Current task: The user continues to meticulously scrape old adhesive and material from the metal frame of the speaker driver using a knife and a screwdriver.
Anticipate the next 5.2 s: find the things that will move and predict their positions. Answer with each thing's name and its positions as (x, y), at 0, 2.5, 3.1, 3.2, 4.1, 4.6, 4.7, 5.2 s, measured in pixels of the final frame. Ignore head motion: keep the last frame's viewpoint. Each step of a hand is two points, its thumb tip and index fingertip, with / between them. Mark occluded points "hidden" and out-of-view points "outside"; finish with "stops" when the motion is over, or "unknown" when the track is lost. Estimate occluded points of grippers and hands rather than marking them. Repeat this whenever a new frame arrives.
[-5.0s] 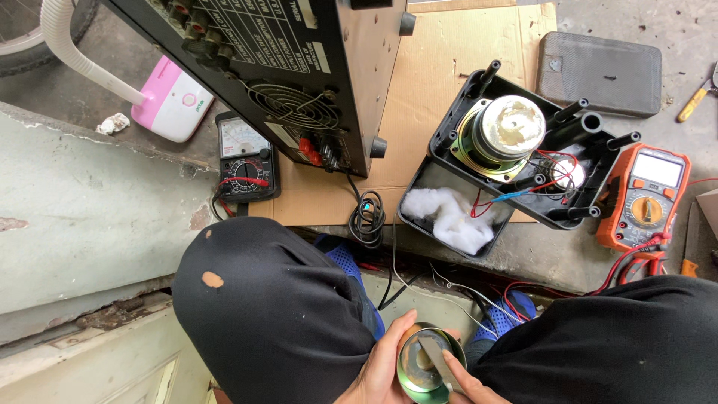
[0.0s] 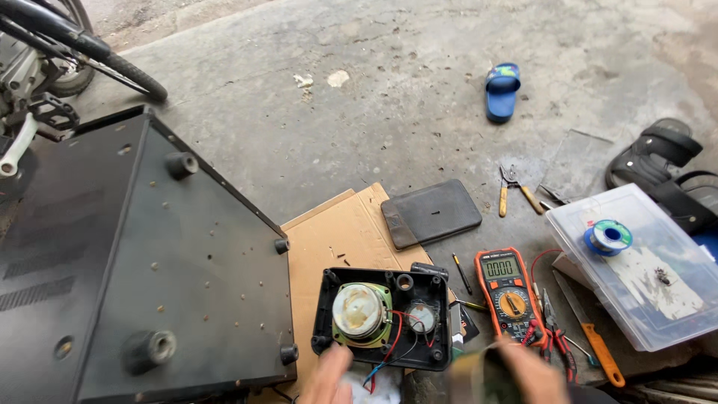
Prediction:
round metal speaker magnet cover: (485, 378) hidden hidden outside outside outside outside outside
right hand: (482, 388)/(495, 336) outside/(400, 370) (463, 260)/(451, 275) (453, 271)/(466, 211) (463, 268)/(487, 223) (461, 270)/(485, 226) (457, 270)/(483, 225) (455, 271)/(480, 227)

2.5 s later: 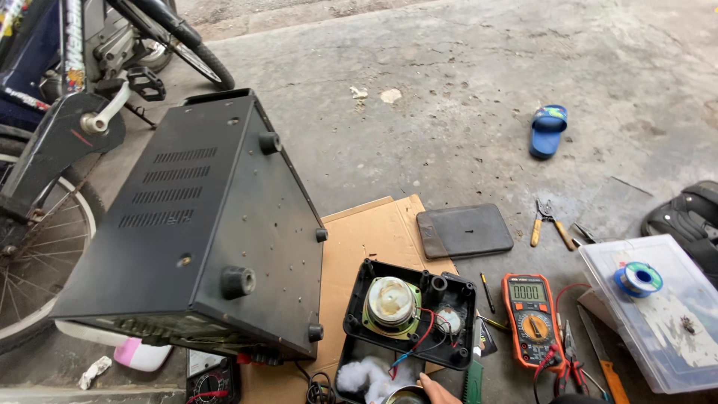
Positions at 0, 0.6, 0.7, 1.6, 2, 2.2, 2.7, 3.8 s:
right hand: (404, 401)/(415, 368) (507, 258)/(492, 271) (494, 269)/(513, 219) (500, 272)/(527, 237) (498, 273)/(524, 240) (495, 272)/(523, 238) (492, 273)/(519, 240) (485, 272)/(513, 241)

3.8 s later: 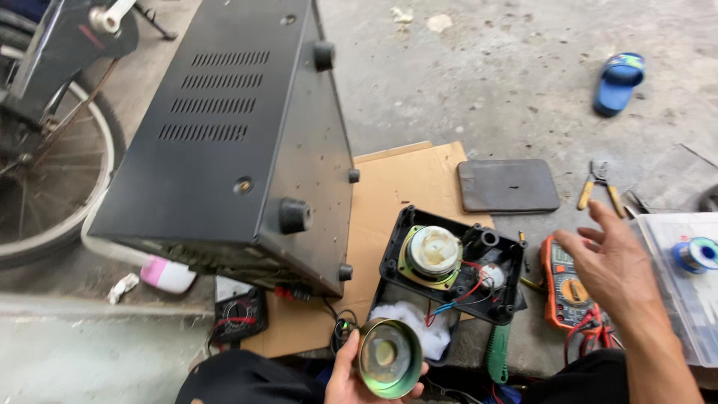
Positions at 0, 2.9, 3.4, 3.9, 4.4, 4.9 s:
round metal speaker magnet cover: (389, 358) hidden hidden (370, 275) (362, 284) (363, 286)
right hand: (558, 231)/(592, 200) (573, 220)/(560, 207) (560, 203)/(546, 193) (605, 207)/(571, 200) (596, 215)/(562, 209) (593, 220)/(557, 216)

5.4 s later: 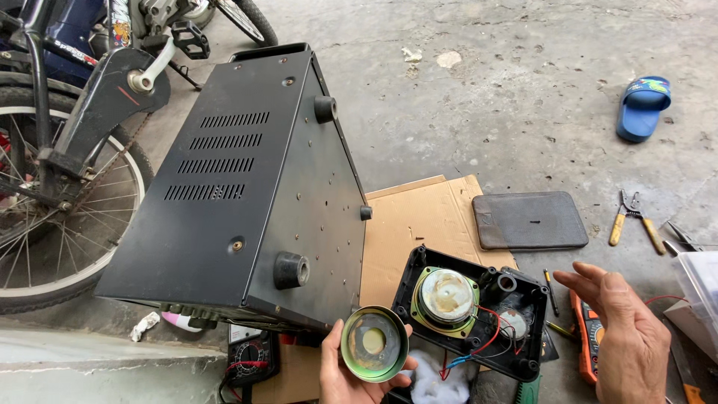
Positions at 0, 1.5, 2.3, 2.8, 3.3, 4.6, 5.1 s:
round metal speaker magnet cover: (374, 345) (377, 318) (384, 325) (383, 323) (387, 325) (406, 331) (398, 345)
left hand: (339, 322)/(392, 321) (351, 292)/(383, 307) (360, 286)/(401, 302) (360, 285)/(412, 316) (365, 287)/(413, 316) (385, 292)/(423, 303) unknown
right hand: (613, 276)/(574, 268) (491, 326)/(462, 300) (492, 345)/(458, 306) (492, 339)/(453, 307) (488, 335)/(461, 302) (389, 362)/(433, 290) (414, 351)/(425, 322)

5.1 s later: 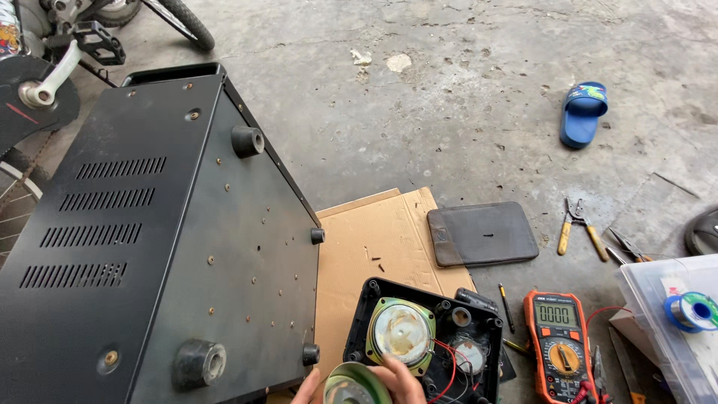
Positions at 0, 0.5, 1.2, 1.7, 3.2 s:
round metal speaker magnet cover: (356, 387) (359, 400) outside outside outside
right hand: (372, 395)/(385, 355) outside/(392, 377) (429, 378)/(401, 342) (438, 381)/(408, 337) outside

